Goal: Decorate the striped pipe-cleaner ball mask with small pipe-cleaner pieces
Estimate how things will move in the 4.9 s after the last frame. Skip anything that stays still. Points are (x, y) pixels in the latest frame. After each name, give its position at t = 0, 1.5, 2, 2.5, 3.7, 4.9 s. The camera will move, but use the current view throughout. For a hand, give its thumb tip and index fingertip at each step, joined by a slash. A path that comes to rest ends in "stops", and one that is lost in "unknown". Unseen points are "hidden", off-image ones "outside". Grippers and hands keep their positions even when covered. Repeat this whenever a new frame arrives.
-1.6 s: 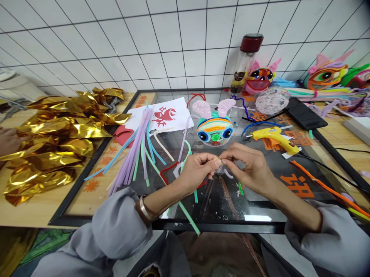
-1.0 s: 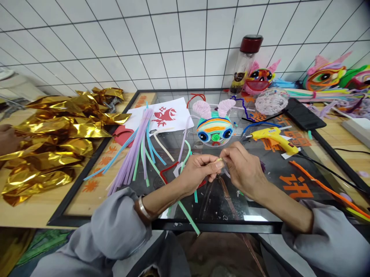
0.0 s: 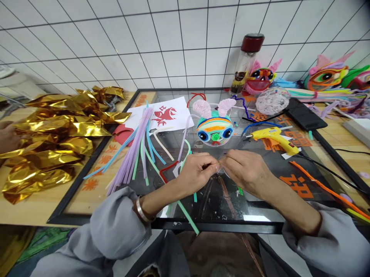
small yellow-green pipe-cleaner coil: hidden (220, 156) (220, 155) (218, 154) (219, 164) (212, 153)
left hand: (220, 165)/(216, 175) (224, 159)/(219, 166) (224, 160)/(220, 164) (219, 156)/(217, 161) (218, 168)/(214, 176) (213, 153)/(209, 162)
right hand: (224, 165)/(225, 170) (224, 158)/(224, 160) (225, 159)/(226, 165) (223, 163)/(217, 164) (224, 167)/(226, 176) (243, 144)/(236, 148)

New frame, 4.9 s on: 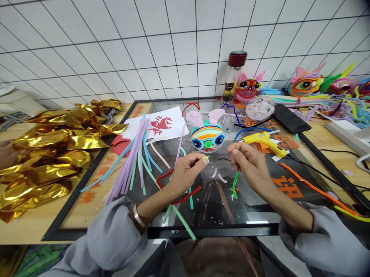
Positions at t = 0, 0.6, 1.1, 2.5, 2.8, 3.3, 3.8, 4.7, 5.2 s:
small yellow-green pipe-cleaner coil: (206, 159) (215, 165) (226, 190) (187, 140) (191, 142) (184, 139) (185, 139) (186, 141) (197, 149)
striped ball mask with pink ears and blue eyes: (207, 137) (207, 137) (207, 137) (207, 137) (208, 136) (199, 137) (183, 131) stops
red-handled scissors: hidden hidden hidden hidden hidden hidden (211, 139) (230, 132) (217, 156)
left hand: (207, 159)/(204, 168) (216, 168)/(212, 175) (222, 185)/(221, 191) (188, 141)/(190, 143) (195, 142)/(195, 146) (185, 139)/(186, 142) unknown
right hand: (233, 150)/(229, 153) (219, 165)/(218, 170) (239, 152)/(238, 161) (230, 126)/(226, 127) (223, 130)/(219, 131) (215, 129)/(212, 137) (222, 127)/(218, 130) (225, 143)/(222, 129) (211, 167)/(209, 153)

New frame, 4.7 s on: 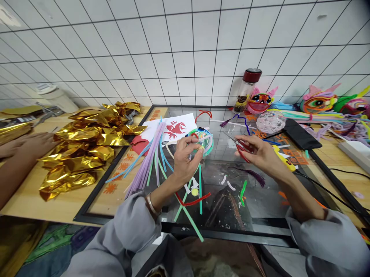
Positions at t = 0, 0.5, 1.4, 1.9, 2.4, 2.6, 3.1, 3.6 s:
small yellow-green pipe-cleaner coil: (201, 148) (211, 156) (213, 159) (192, 141) (187, 140) stops
red-handled scissors: (241, 144) (228, 165) (231, 167) (230, 148) (223, 145) stops
left hand: (201, 149)/(203, 151) (212, 158)/(212, 163) (215, 161)/(213, 168) (193, 143)/(194, 146) (189, 139)/(189, 143) (191, 140)/(190, 142) (192, 141)/(191, 143) (191, 140)/(188, 143)
right hand: (235, 153)/(234, 140) (222, 174)/(220, 161) (222, 176)/(220, 168) (233, 150)/(232, 145) (226, 139)/(220, 135) (219, 135)/(213, 136) (226, 148)/(221, 147) (215, 128)/(214, 140)

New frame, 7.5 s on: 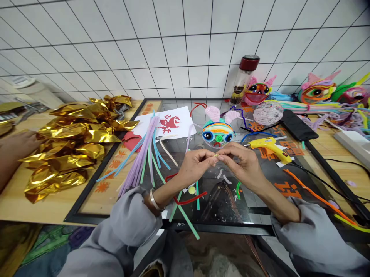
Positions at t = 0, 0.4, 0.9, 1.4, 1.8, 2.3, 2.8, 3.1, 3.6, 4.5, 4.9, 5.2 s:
small yellow-green pipe-cleaner coil: (216, 155) (220, 159) (217, 154) (217, 156) (215, 158) (217, 157) (218, 160) stops
left hand: (221, 158)/(216, 166) (222, 156)/(221, 167) (215, 152)/(215, 161) (216, 153)/(216, 163) (215, 153)/(214, 161) (218, 157)/(218, 160) (219, 160)/(218, 164) (220, 162)/(218, 166) (216, 160)/(216, 163) (218, 160)/(218, 167) (218, 158)/(217, 164) (219, 162)/(217, 167)
right hand: (220, 156)/(216, 158) (220, 154)/(222, 160) (217, 158)/(216, 156) (217, 157)/(220, 161) (217, 160)/(217, 161) (220, 159)/(221, 164) (222, 161)/(223, 166) (226, 161)/(227, 167) (222, 160)/(223, 167) (220, 163)/(222, 171) (222, 160)/(221, 167) (223, 160)/(222, 165)

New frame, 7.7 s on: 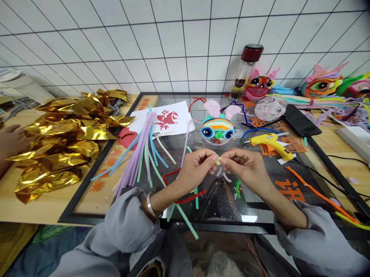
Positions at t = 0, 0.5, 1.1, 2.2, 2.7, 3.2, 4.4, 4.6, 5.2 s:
left hand: (219, 156)/(217, 163) (220, 157)/(220, 163) (221, 160)/(219, 163) (223, 159)/(220, 165) (219, 156)/(217, 160) (218, 165)/(223, 169) (223, 161)/(218, 167) (224, 161)/(218, 167) (221, 160)/(216, 165)
right hand: (219, 160)/(221, 164) (220, 160)/(224, 164) (222, 159)/(222, 164) (228, 159)/(224, 164) (231, 154)/(230, 160) (227, 167)/(227, 172) (227, 162)/(221, 165) (226, 162)/(222, 166) (229, 160)/(225, 165)

